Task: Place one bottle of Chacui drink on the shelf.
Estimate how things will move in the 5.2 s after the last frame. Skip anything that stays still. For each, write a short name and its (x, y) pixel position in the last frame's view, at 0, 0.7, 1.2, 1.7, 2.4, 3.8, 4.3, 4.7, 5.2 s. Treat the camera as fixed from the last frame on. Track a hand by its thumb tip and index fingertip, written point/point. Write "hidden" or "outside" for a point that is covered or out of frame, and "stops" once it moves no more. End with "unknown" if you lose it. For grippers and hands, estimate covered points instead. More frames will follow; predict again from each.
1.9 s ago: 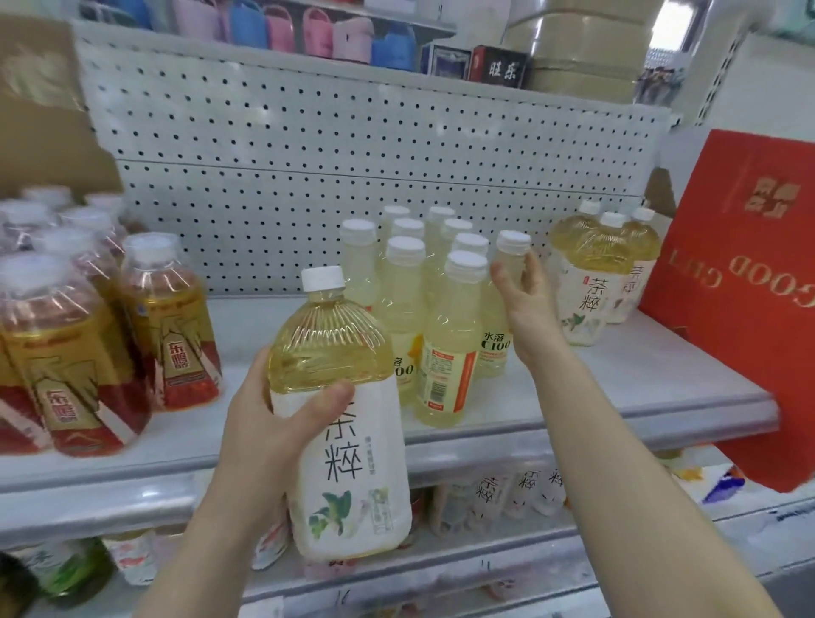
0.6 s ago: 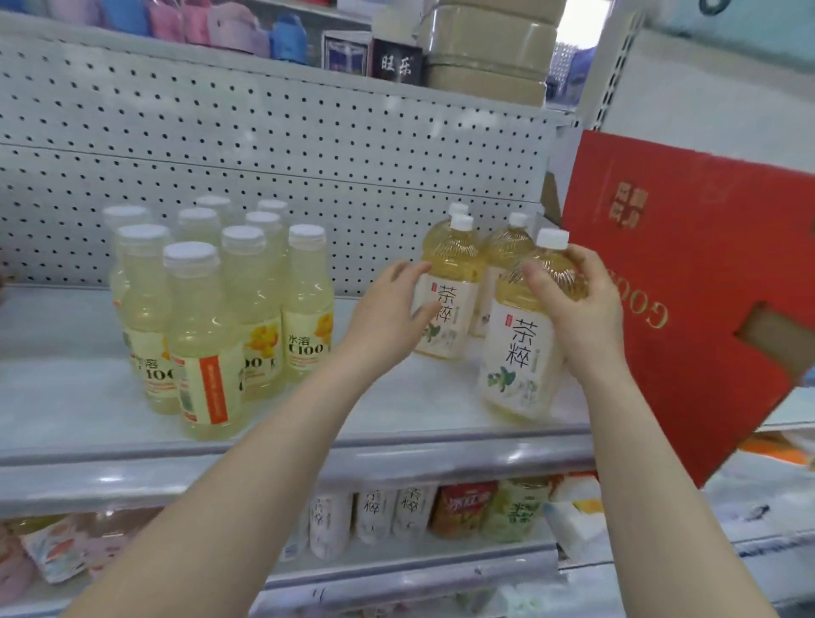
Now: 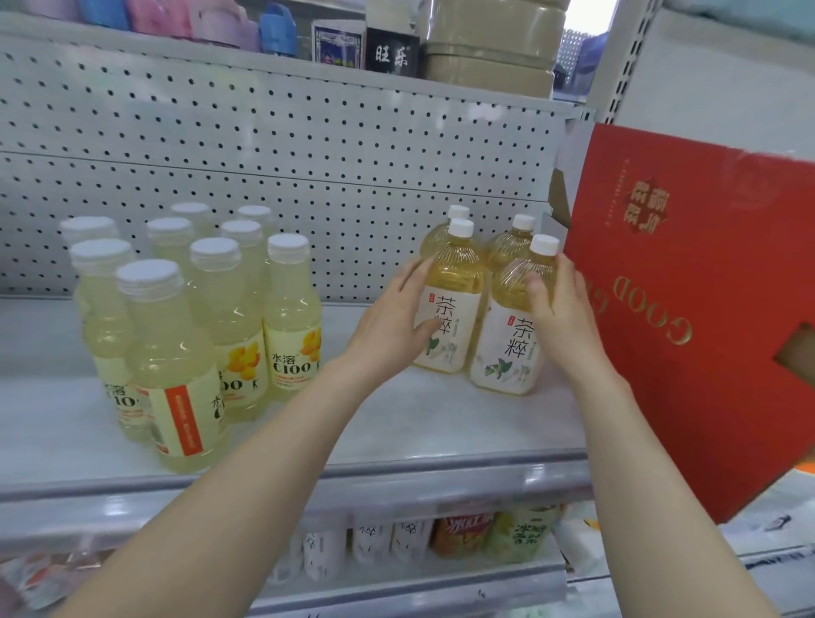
left hand: (439, 316)/(429, 253) (148, 502)/(149, 449) unknown
right hand: (531, 274)/(544, 247) (345, 473)/(343, 435) outside outside outside outside outside outside outside

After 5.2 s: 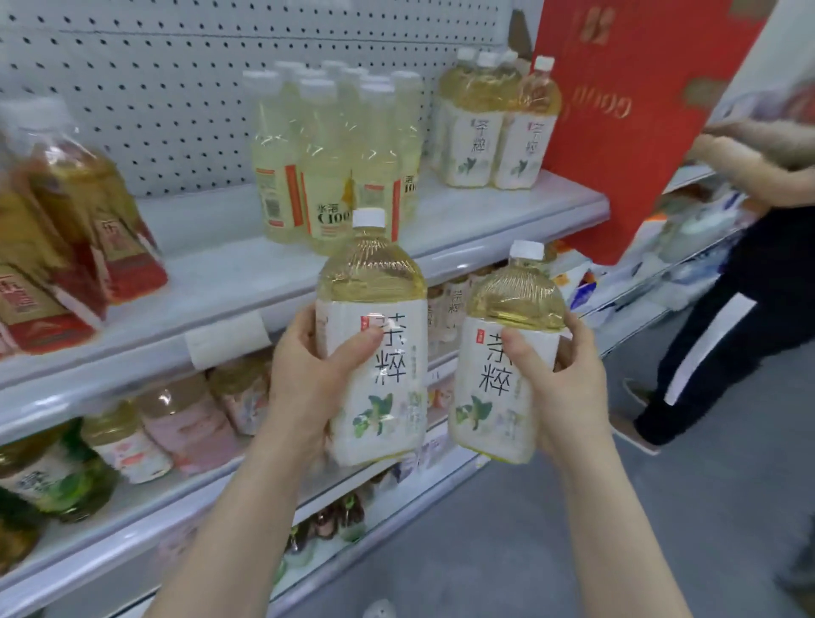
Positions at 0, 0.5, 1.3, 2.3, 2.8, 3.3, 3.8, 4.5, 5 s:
Chacui tea bottle with white label: (507, 357) (578, 168) (511, 138) (511, 137) (511, 137) (511, 137) hidden hidden hidden
Chacui tea bottle with white label: (372, 344) (493, 187) (539, 171) (595, 122) (581, 127) (594, 127) hidden hidden hidden
left hand: (381, 339)/(357, 310) (506, 198)/(464, 164) (542, 175)/(490, 163) (532, 145)/(530, 93) (529, 148)/(529, 95) (458, 255)/(455, 234) (170, 543)/(160, 517) outside outside
right hand: (505, 331)/(546, 301) (574, 153)/(616, 123) (514, 138)/(535, 91) (590, 97)/(595, 78) (578, 106)/(582, 84) (536, 216)/(520, 206) (291, 387)/(265, 374) outside outside

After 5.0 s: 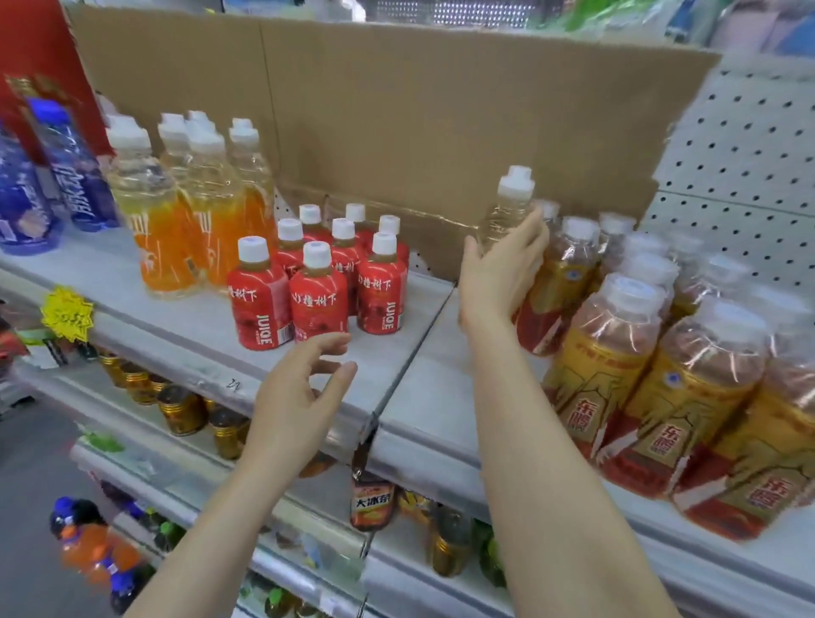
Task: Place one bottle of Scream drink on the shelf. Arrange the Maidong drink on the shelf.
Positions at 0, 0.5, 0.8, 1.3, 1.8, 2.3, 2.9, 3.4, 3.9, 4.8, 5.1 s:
orange Scream drink bottle: (507, 229) (471, 298) (459, 305) (225, 256) (107, 216) (115, 213) outside stops
blue Maidong drink bottle: (15, 198) (15, 198) (15, 198) (15, 198) (15, 198) (15, 198) (15, 198) (13, 192) outside outside outside
blue Maidong drink bottle: (74, 168) (74, 168) (74, 168) (74, 168) (74, 168) (74, 168) (74, 168) (59, 124) (71, 158) outside outside
blue Maidong drink bottle: hidden hidden hidden hidden outside outside outside outside outside (26, 164) (12, 159)
left hand: (351, 362)/(351, 336) (347, 366)/(354, 339) (342, 367)/(352, 339) (148, 306)/(149, 286) (106, 262)/(94, 229) (158, 259)/(150, 223) outside outside outside outside outside
right hand: (473, 238)/(542, 211) (449, 285)/(521, 251) (436, 296)/(507, 270) (241, 250)/(285, 219) (131, 214)/(176, 158) (155, 220)/(204, 162) (23, 119)/(19, 74) (51, 134)/(57, 110) (64, 129)/(77, 110) (33, 143)/(71, 136) (44, 137)/(58, 114)

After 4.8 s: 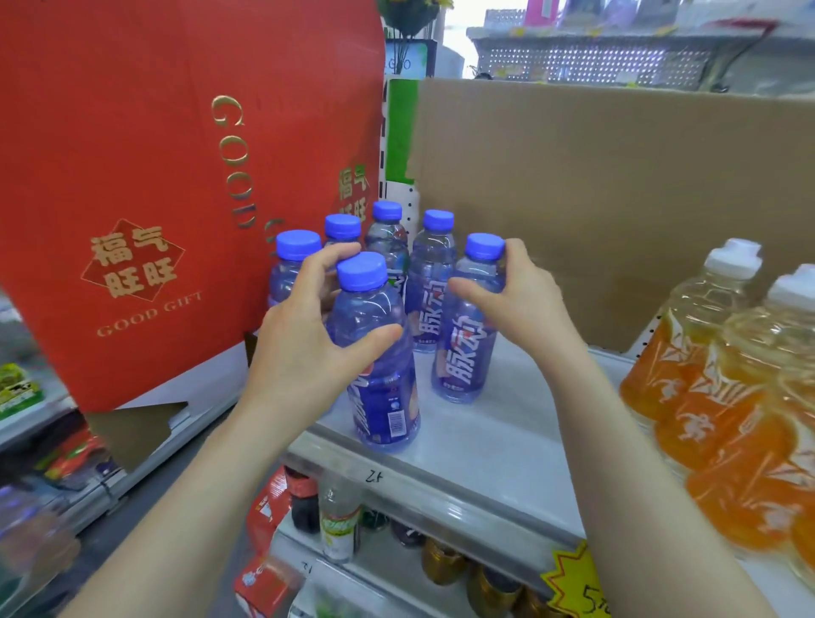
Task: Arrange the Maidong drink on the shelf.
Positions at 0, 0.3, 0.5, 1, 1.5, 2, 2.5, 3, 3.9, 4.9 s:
blue Maidong drink bottle: (377, 354) (379, 356) (371, 356) (367, 353) (395, 358) (468, 344) (471, 343) (495, 343) (455, 332) (437, 318)
blue Maidong drink bottle: (470, 321) (478, 323) (435, 317) (487, 307) (473, 300) (497, 240) stops
blue Maidong drink bottle: (293, 268) (293, 268) (293, 268) (293, 268) (293, 268) (293, 268) (342, 331) (420, 325) (396, 312) (396, 314)
left hand: (396, 335)/(365, 254) (403, 337)/(373, 252) (387, 340)/(356, 260) (385, 337)/(352, 258) (427, 339)/(398, 251) (465, 299)/(468, 239) (365, 317)/(335, 264) (447, 292)/(416, 226) (414, 239)/(421, 220) (410, 242)/(416, 214)
right hand: (451, 281)/(484, 265) (481, 276)/(491, 239) (432, 270)/(449, 229) (488, 264)/(509, 228) (476, 261)/(491, 220) (477, 293)/(489, 258) (491, 291)/(505, 248) (504, 299)/(528, 251) (471, 291)/(487, 232) (444, 286)/(473, 235)

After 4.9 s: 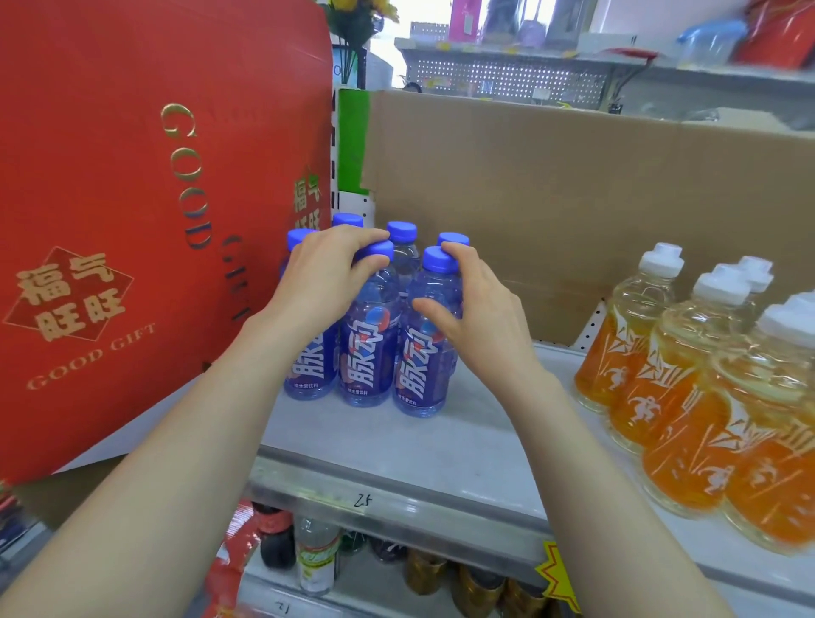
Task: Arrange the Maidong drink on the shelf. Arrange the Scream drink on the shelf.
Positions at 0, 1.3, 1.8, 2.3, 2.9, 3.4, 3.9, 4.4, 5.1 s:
orange Scream drink bottle: (783, 471) outside outside outside outside outside (728, 434) (633, 416) (640, 414)
orange Scream drink bottle: (726, 414) outside (590, 400) (567, 397) (566, 385) (613, 379) stops
orange Scream drink bottle: (675, 363) (675, 363) (675, 363) (692, 377) (671, 369) (797, 387) stops
orange Scream drink bottle: (628, 329) (628, 329) (628, 329) (628, 329) (628, 329) (628, 329) (628, 329) (628, 329) (661, 261)
blue Maidong drink bottle: (427, 334) (458, 339) stops
left hand: (381, 256)/(383, 227) (798, 399)/(750, 284) (566, 365)/(543, 265) (564, 367)/(534, 262) (581, 364)/(547, 257) outside (788, 452)/(721, 363) (674, 430)/(617, 346) (680, 429)/(621, 342)
right hand: (418, 298)/(443, 246) outside (673, 320)/(767, 265) (626, 324)/(676, 261) (632, 324)/(671, 263) outside (770, 356)/(788, 324) outside (648, 246)/(638, 225)

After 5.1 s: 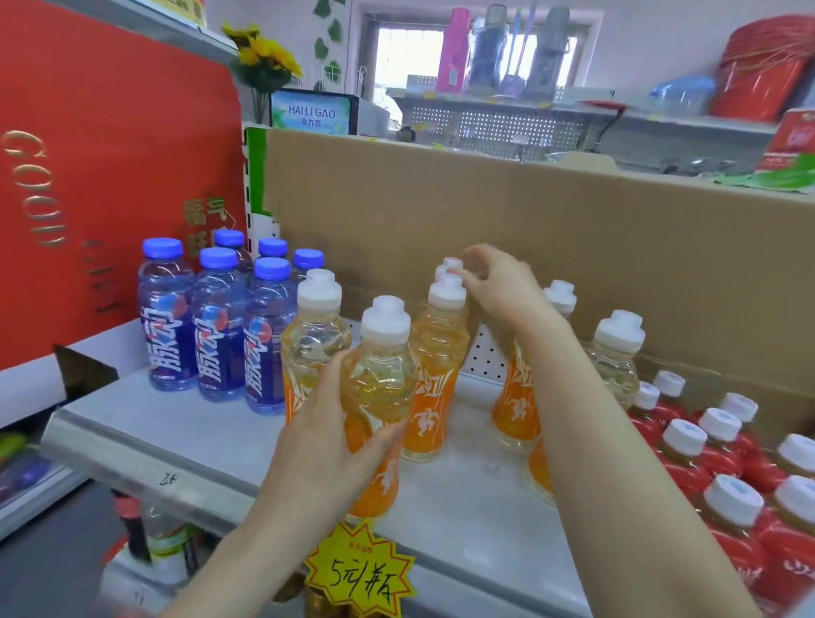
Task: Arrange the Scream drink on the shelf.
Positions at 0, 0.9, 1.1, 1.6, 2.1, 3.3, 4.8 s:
orange Scream drink bottle: (377, 408) (373, 409) (376, 408) (374, 409) (442, 428) (482, 387) (549, 405)
orange Scream drink bottle: (313, 350) (313, 350) (313, 350) (313, 350) (313, 350) (311, 364) (410, 341)
orange Scream drink bottle: (434, 370) (434, 370) (434, 370) (434, 370) (434, 370) (434, 370) (482, 388)
orange Scream drink bottle: (604, 376) (604, 376) (587, 413) (539, 373) (546, 356) stops
left hand: (407, 423)/(364, 341) (408, 424)/(365, 342) (408, 424)/(364, 343) (406, 423)/(365, 345) (472, 445)/(436, 365) (346, 428)/(315, 377) (494, 370)/(500, 320)
right hand: (458, 266)/(463, 249) (506, 300)/(530, 252) (577, 371)/(661, 344) (529, 344)/(571, 317) (505, 370)/(519, 339) (465, 360)/(515, 322) (531, 383)/(590, 339)

